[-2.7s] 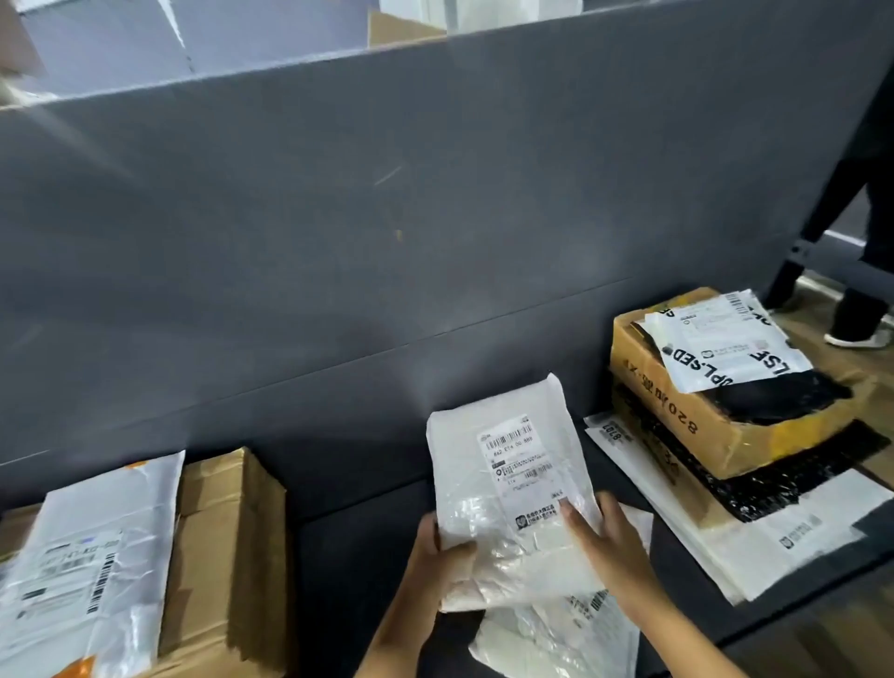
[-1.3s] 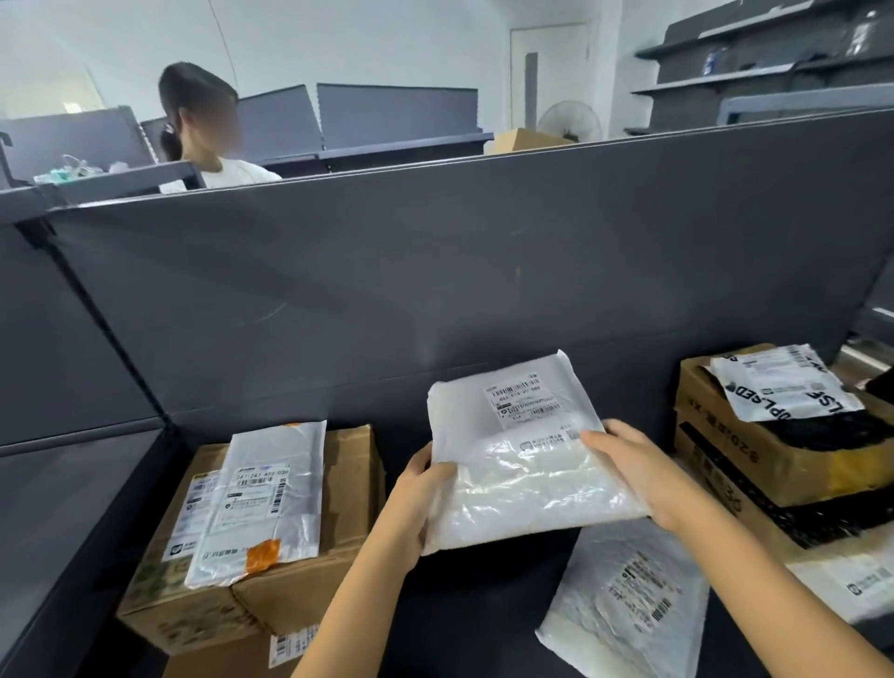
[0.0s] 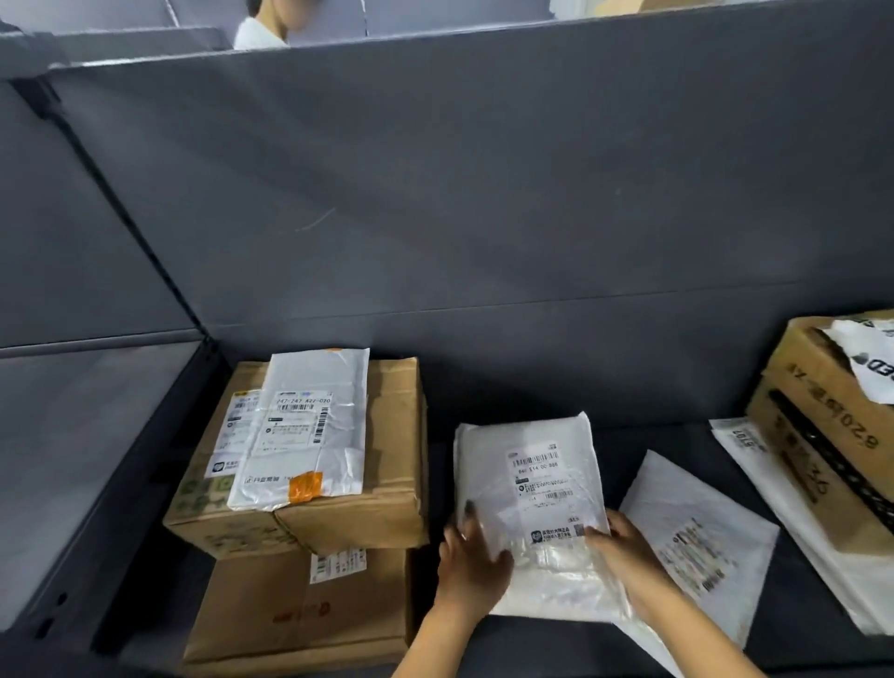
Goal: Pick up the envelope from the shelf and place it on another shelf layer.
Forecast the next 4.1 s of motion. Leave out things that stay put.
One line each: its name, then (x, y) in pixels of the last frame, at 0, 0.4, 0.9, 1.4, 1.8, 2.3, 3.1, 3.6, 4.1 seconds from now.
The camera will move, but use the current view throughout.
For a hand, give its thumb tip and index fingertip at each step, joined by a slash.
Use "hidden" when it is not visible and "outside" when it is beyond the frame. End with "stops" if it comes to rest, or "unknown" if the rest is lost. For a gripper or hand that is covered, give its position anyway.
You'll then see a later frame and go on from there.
white padded envelope with white label: (535, 514) (492, 516) (485, 499) (480, 484) (490, 492) (502, 535) stops
white bubble envelope with yellow-marked label: (694, 556) (694, 556) (694, 556) (694, 556) (675, 559) (699, 534) (675, 417) (639, 386) (603, 439)
left hand: (504, 543)/(463, 495) (520, 632)/(491, 566) unknown
right hand: (582, 533)/(578, 512) (534, 538)/(531, 517) unknown

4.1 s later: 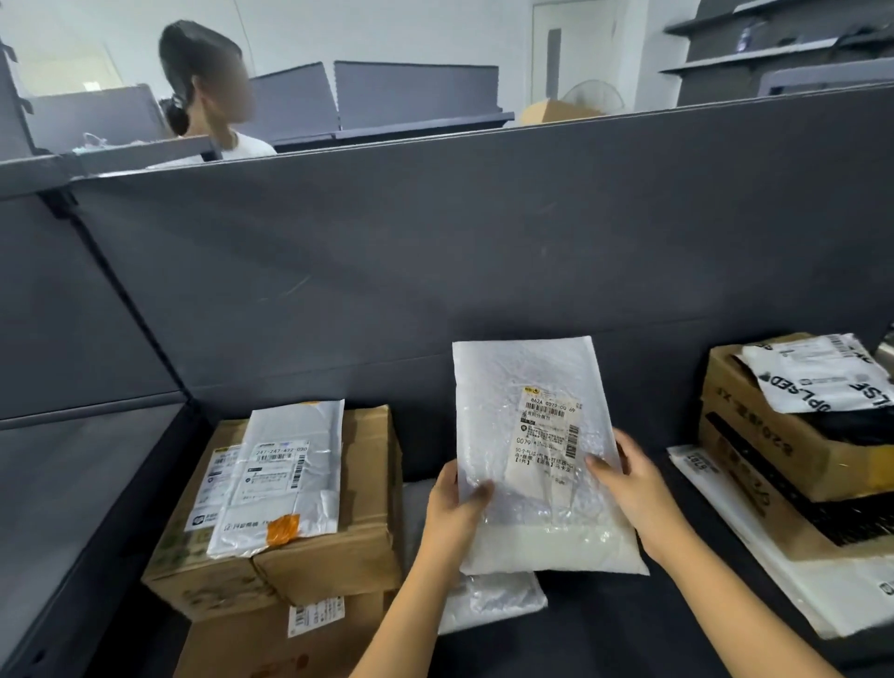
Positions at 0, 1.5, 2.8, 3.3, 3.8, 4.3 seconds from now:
white bubble envelope with yellow-marked label: (541, 454) (461, 532) hidden (476, 540) stops
small white package with black lettering: (819, 373) (819, 373) (806, 370) (685, 362) (538, 383) (461, 400)
left hand: (493, 485)/(484, 466) (559, 535)/(515, 487) (775, 399)/(767, 371) (661, 387)/(664, 351) (513, 420)/(508, 385) (438, 432)/(434, 409)
right hand: (582, 456)/(586, 425) (579, 541)/(590, 508) (846, 393)/(865, 385) (715, 399)/(715, 380) (584, 412)/(580, 394) (494, 422)/(489, 402)

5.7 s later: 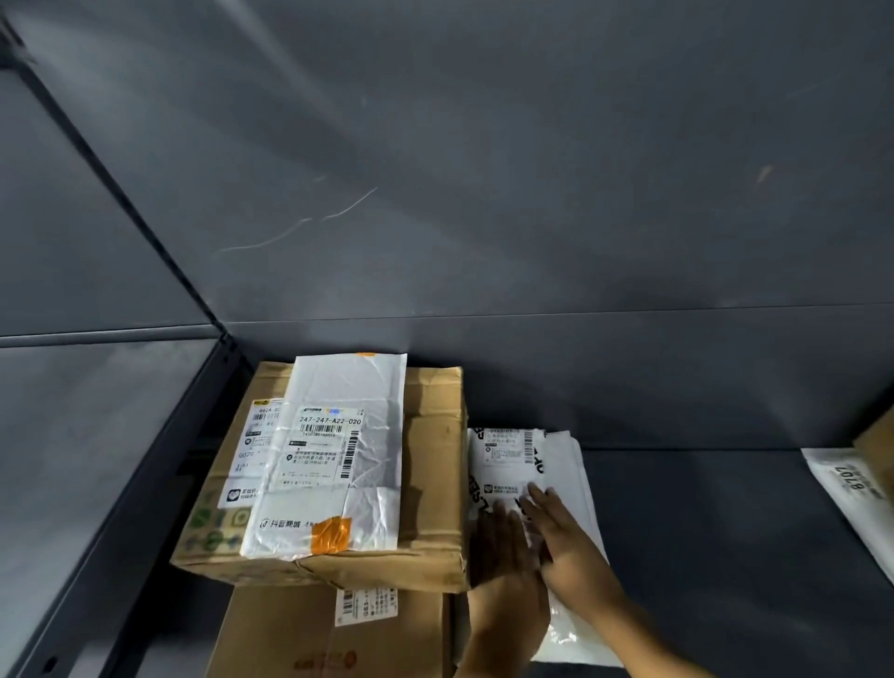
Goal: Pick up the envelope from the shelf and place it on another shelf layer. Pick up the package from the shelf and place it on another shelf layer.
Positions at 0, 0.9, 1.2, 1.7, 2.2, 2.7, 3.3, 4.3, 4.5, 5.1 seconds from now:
small white package with black lettering: (506, 472) (503, 446) stops
black plastic package with white label: outside outside outside outside outside outside outside outside outside (618, 562)
left hand: (526, 593)/(501, 529) (607, 522)/(565, 499) (884, 544)/(831, 451) outside outside outside outside outside (861, 465)/(884, 407) (564, 563)/(538, 507)
right hand: (528, 532)/(521, 482) (630, 489)/(620, 435) outside outside outside outside outside outside outside (653, 561)/(641, 543)

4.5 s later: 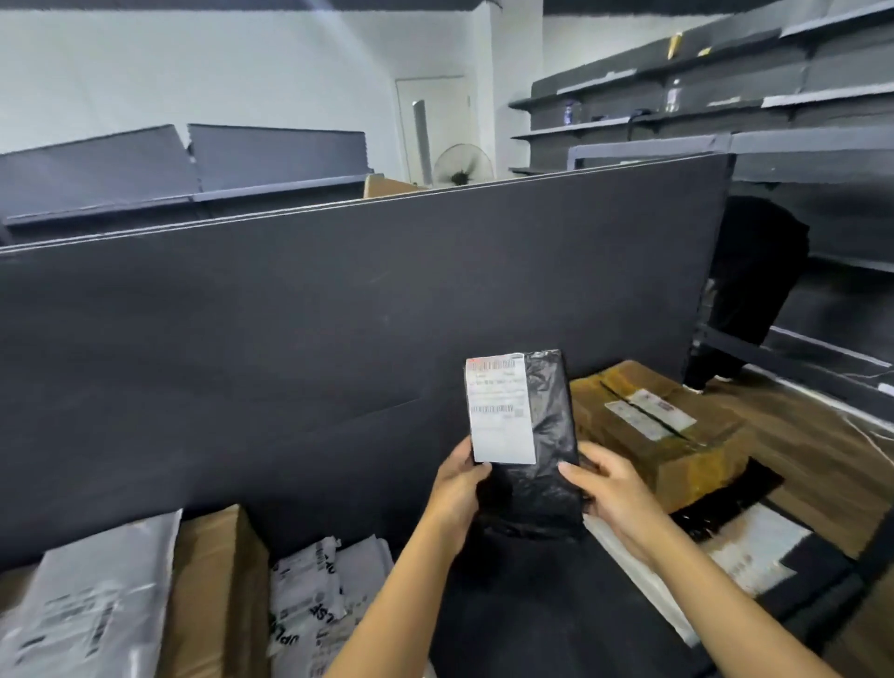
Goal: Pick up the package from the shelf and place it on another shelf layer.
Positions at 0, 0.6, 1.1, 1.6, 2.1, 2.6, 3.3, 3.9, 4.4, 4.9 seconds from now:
black plastic package with white label: (522, 442) (370, 614) outside outside (291, 668) (305, 663) stops
cardboard box with yellow tape: (659, 433) (659, 433) (659, 433) (659, 433) (659, 433) (659, 433) (659, 433) (690, 377) (654, 392) (490, 444)
left hand: (490, 471)/(494, 431) (342, 645)/(322, 605) outside outside (355, 647)/(309, 640) (525, 546)/(479, 507) (671, 487)/(632, 447) (671, 483)/(662, 447) (520, 402)/(504, 385) (420, 433)/(418, 398)
right hand: (551, 459)/(548, 444) (411, 606)/(396, 594) outside outside (367, 647)/(373, 642) (570, 531)/(611, 505) (732, 453)/(775, 451) (684, 450)/(684, 469) (694, 478)/(713, 420) (599, 480)/(594, 418)

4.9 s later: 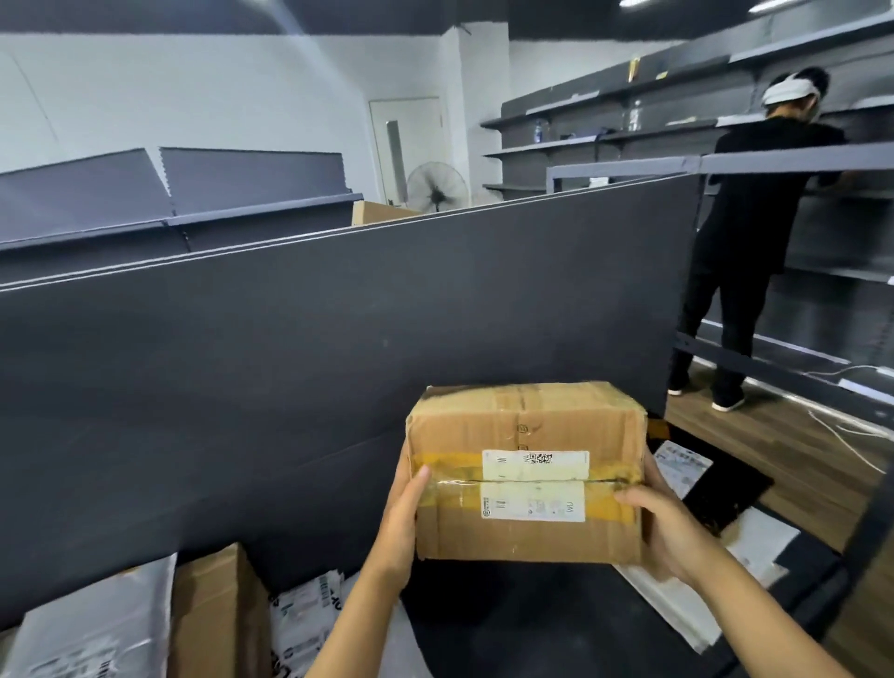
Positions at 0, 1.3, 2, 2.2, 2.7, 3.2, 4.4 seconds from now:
cardboard box with yellow tape: (528, 475) (455, 489) (494, 582) (489, 593) (494, 622) (470, 600) (453, 581)
black bubble mailer with orange sticker: (698, 475) (698, 475) (698, 475) (698, 475) (698, 475) (698, 475) (668, 460)
left hand: (432, 461)/(424, 424) (357, 529)/(387, 522) (429, 553)/(395, 549) (483, 600)/(428, 603) (481, 665)/(447, 631) (484, 656)/(420, 621) (615, 526)/(570, 505)
right hand: (609, 496)/(597, 434) (509, 488)/(526, 423) (530, 603)/(548, 587) (494, 630)/(503, 630) (527, 656)/(575, 637) (504, 632)/(509, 616) (699, 521)/(698, 528)

